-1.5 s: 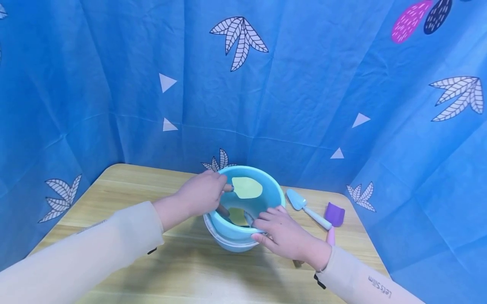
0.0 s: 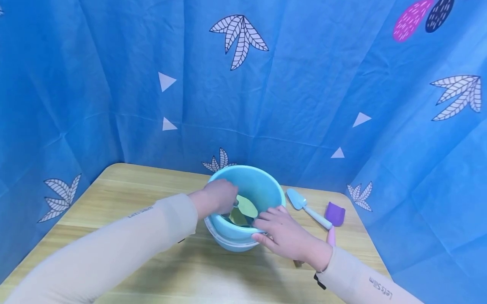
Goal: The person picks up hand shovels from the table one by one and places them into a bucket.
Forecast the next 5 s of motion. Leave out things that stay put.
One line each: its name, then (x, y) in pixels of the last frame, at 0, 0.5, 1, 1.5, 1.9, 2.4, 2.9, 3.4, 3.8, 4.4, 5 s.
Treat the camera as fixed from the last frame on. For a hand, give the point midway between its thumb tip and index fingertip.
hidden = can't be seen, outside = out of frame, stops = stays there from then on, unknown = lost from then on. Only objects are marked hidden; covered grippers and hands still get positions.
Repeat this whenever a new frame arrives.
left hand: (231, 203) (226, 208) (227, 211) (225, 212) (224, 213) (229, 208) (229, 201) (225, 199) (226, 206) (226, 218) (226, 219)

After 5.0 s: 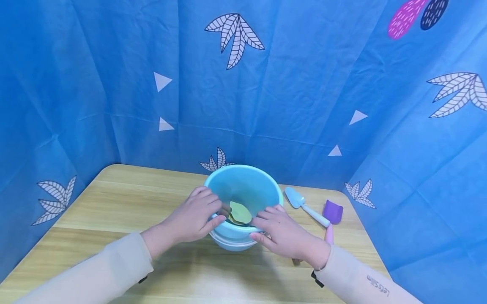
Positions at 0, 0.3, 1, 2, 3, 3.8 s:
right hand: (247, 236) (248, 235) (248, 233) (267, 216) (281, 211) (282, 222)

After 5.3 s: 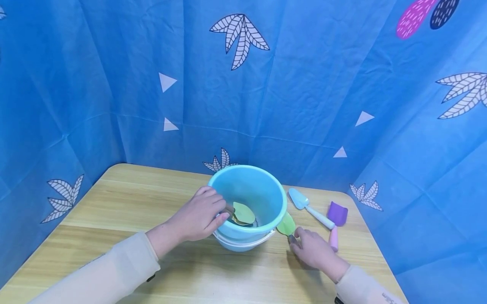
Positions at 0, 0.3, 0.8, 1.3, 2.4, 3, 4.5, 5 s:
green shovel with wooden handle: (290, 235) (290, 234) (290, 234) (290, 234) (294, 230) (298, 226) (313, 200) (317, 190)
right hand: (291, 243) (290, 246) (290, 247) (290, 245) (293, 237) (300, 231) (317, 207) (319, 193)

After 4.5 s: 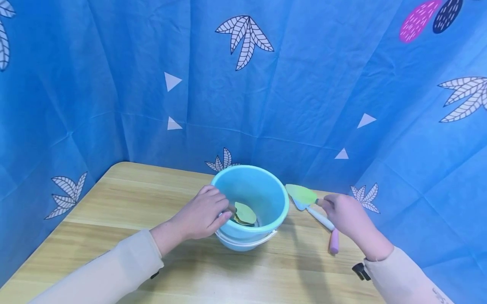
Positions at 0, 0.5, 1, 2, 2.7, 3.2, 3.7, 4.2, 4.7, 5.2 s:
green shovel with wooden handle: (315, 200) (320, 191) (318, 188) (305, 190) (293, 194) (283, 197) (275, 200) (268, 200) (263, 205) (260, 208)
right hand: (319, 208) (321, 194) (320, 191) (307, 194) (297, 203) (285, 204) (275, 203) (268, 204) (265, 206) (262, 208)

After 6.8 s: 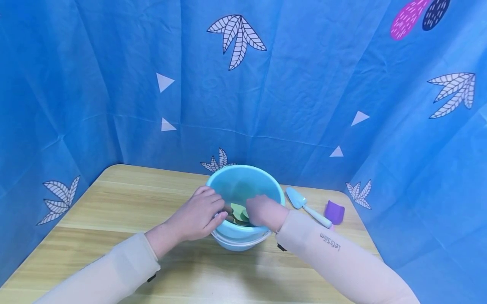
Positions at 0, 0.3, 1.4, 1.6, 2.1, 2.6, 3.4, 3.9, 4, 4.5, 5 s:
right hand: (249, 216) (248, 216) (246, 217) (246, 215) (248, 208) (259, 201) (280, 198) (291, 199) (292, 198) (298, 197) (304, 197)

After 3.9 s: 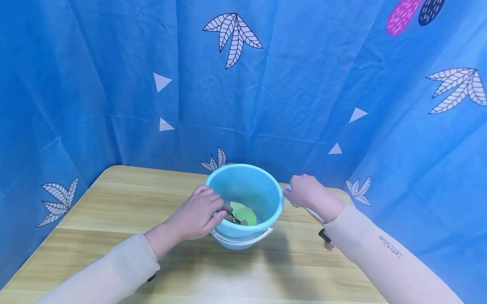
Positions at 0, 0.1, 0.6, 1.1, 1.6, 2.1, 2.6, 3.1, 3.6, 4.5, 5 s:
right hand: (290, 196) (291, 196) (297, 195) (303, 195) (304, 197) (304, 201) (307, 204) (310, 207) (310, 213) stops

